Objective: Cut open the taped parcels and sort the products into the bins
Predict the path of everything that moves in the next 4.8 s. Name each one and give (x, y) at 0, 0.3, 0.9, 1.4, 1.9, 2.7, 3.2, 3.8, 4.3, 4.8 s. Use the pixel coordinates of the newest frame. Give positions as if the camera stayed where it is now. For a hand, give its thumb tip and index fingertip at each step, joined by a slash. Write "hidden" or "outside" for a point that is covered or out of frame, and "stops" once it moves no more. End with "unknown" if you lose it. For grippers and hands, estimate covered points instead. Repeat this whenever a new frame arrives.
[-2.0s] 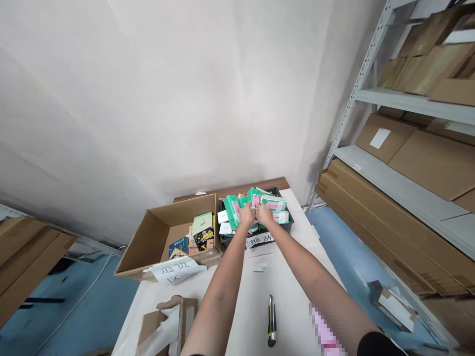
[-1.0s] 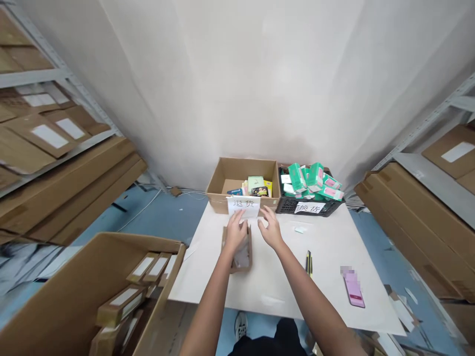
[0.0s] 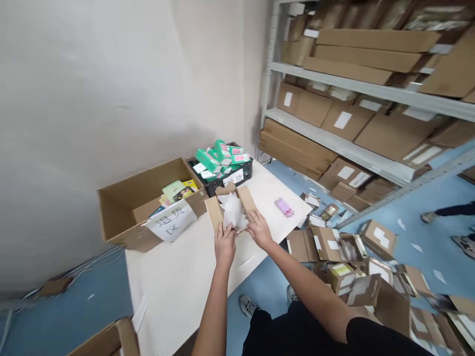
opened cardboard box with white padding: (231, 210) (303, 187) (441, 231) (429, 252) (413, 280) hidden hidden hidden hidden hidden
left hand: (233, 235)/(239, 232) (296, 212)/(301, 211) (408, 235)/(418, 235) (359, 218)/(363, 211) (277, 261)/(272, 245) unknown
right hand: (247, 229)/(245, 229) (308, 212)/(306, 212) (431, 249)/(427, 244) (382, 220)/(379, 212) (296, 238)/(289, 226) outside outside outside outside outside

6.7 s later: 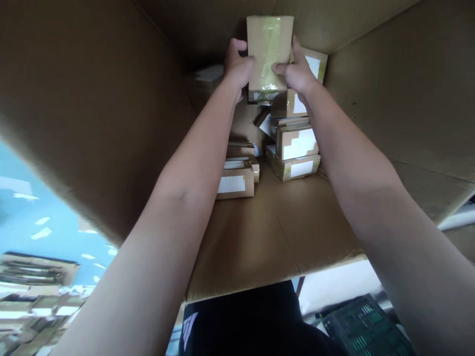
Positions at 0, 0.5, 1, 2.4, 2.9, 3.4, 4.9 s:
thick parcel with yellow tape: (269, 54) (319, 67) (327, 87) (311, 99) stops
taped parcel with large white labels: hidden (228, 116) (228, 116) (226, 107) (244, 107) (267, 93) (337, 94)
left hand: (251, 62)/(248, 48) (303, 57)/(294, 64) (333, 88)/(323, 98) (220, 112)/(218, 112) (238, 114)/(223, 110) (260, 119)/(241, 105) (278, 164)/(274, 144)
right hand: (276, 72)/(291, 37) (325, 94)/(334, 49) (317, 130)/(318, 108) (237, 114)/(242, 92) (249, 111)/(252, 87) (294, 111)/(300, 92) (330, 147)/(333, 122)

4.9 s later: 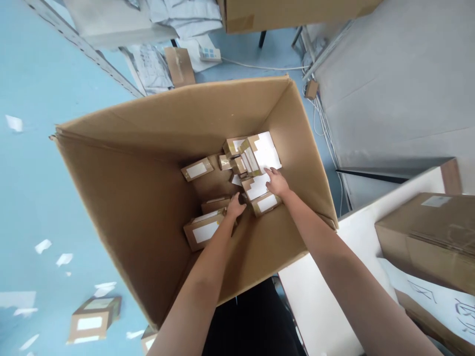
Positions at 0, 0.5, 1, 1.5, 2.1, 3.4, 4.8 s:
flat taped parcel with white label: (197, 169) (197, 169) (197, 169) (198, 170) (202, 169) (215, 175) outside
left hand: (245, 205)/(239, 192) (218, 219)/(214, 208) (208, 205)/(200, 199) (200, 184)/(188, 169) (197, 179)/(190, 166) (179, 205)/(185, 157) outside
right hand: (269, 183)/(265, 169) (249, 205)/(244, 191) (224, 192)/(219, 176) (218, 178)/(215, 164) (217, 181)/(214, 168) (247, 202)/(227, 154) outside

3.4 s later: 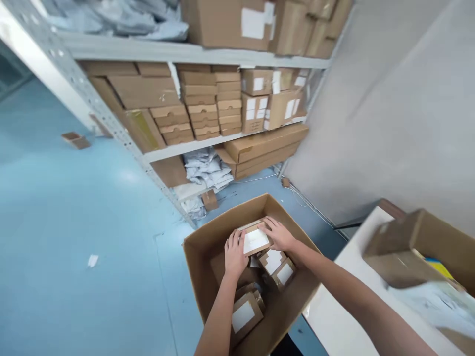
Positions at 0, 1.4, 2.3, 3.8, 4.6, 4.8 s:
flat taped parcel with white label: (255, 238) outside outside outside outside outside
left hand: (244, 255)/(247, 231) outside outside outside outside outside
right hand: (271, 248)/(259, 227) outside outside outside outside outside

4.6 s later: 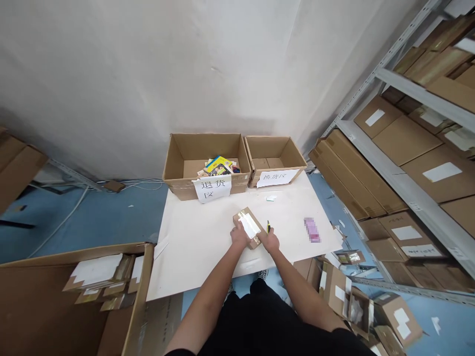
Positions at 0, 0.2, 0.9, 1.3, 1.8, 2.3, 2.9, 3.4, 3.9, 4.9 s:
black and yellow utility knife: (269, 228) (268, 217) (275, 235) (277, 234) (260, 213) (267, 228) (269, 233) (266, 229) (265, 226) hidden
flat taped parcel with white label: (249, 226) (247, 225) (250, 225) (251, 224) (249, 228) (248, 227) (241, 233) (242, 233) (242, 234) (250, 233)
right hand: (260, 233)/(268, 232) (260, 224)/(267, 221) (271, 223)/(273, 233) (275, 230)/(277, 240) (254, 215)/(260, 216) (257, 235)/(266, 231) (264, 224)/(266, 235) (261, 223)/(265, 233) (260, 221)/(265, 231) unknown

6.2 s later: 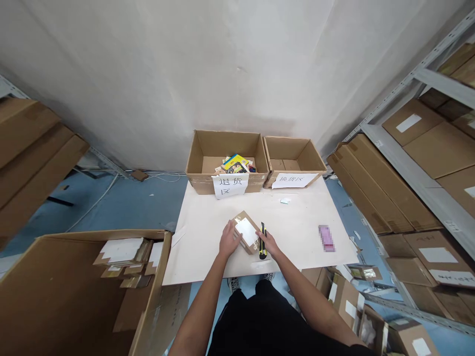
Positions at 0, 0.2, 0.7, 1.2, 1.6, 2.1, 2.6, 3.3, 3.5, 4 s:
black and yellow utility knife: (263, 242) (264, 240) (244, 218) (260, 245) (283, 247) (290, 228) (289, 236) (288, 233) (291, 234) (283, 236)
flat taped parcel with white label: (247, 231) (248, 231) (249, 233) (249, 231) (251, 228) (264, 227) (263, 226) (262, 225) (262, 225) (267, 224)
left hand: (239, 235)/(232, 222) (245, 239)/(239, 221) (245, 240)/(240, 221) (244, 239)/(239, 221) (248, 236)/(243, 222) (265, 235)/(261, 225) (263, 234)/(263, 223) (263, 233)/(261, 223) (262, 233)/(261, 223) (258, 227)/(254, 218)
right hand: (259, 232)/(258, 235) (257, 230)/(258, 235) (240, 220)/(244, 221) (258, 250)/(259, 248) (276, 246)/(280, 248) (285, 218)/(286, 225) (283, 223)/(285, 233) (282, 221)/(285, 230) (281, 224)/(286, 233) (276, 227)/(280, 230)

